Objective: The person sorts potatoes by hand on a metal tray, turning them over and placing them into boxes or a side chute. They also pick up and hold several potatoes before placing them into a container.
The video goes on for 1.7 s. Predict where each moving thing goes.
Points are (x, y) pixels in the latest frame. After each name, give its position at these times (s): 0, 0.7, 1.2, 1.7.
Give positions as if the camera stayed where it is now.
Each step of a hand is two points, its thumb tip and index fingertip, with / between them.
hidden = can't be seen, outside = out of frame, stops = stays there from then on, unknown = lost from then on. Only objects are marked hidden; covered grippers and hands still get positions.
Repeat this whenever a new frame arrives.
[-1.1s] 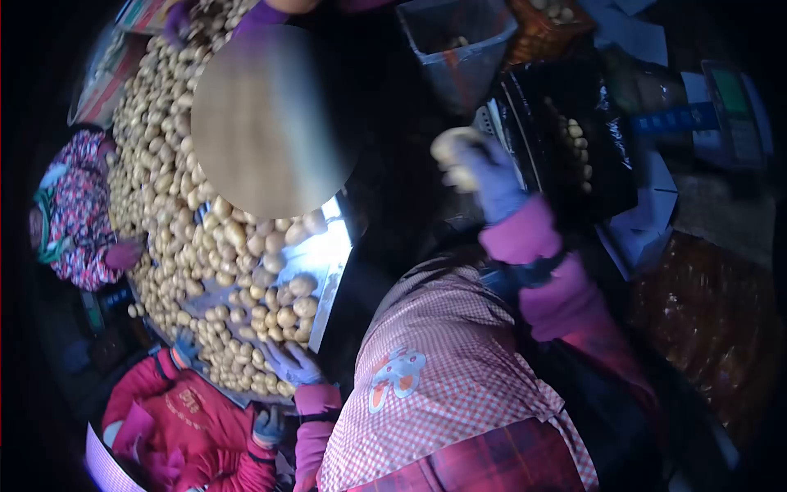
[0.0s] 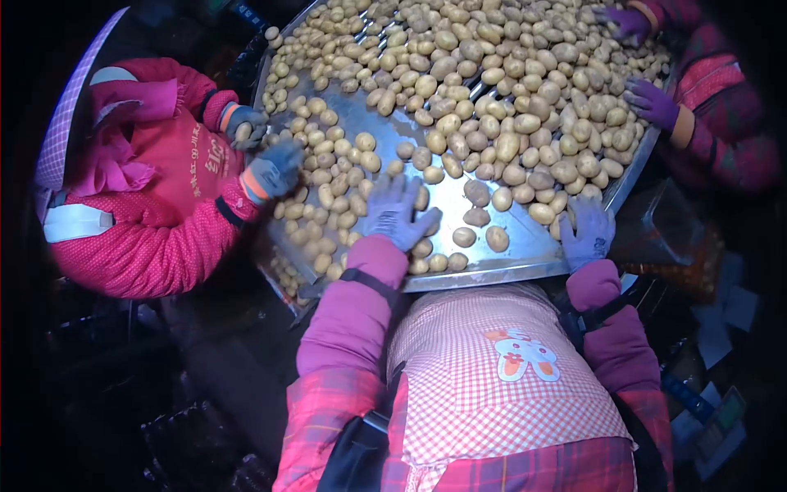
cluster of loose yellow potatoes: (391, 197) (394, 178) (362, 223) (354, 226)
left hand: (433, 213)/(415, 178) (432, 200)/(429, 164) (374, 257)/(355, 236) (369, 252)/(353, 235)
right hand: (563, 218)/(573, 199) (566, 217)/(574, 198) (485, 152)/(489, 136) (467, 155)/(474, 122)

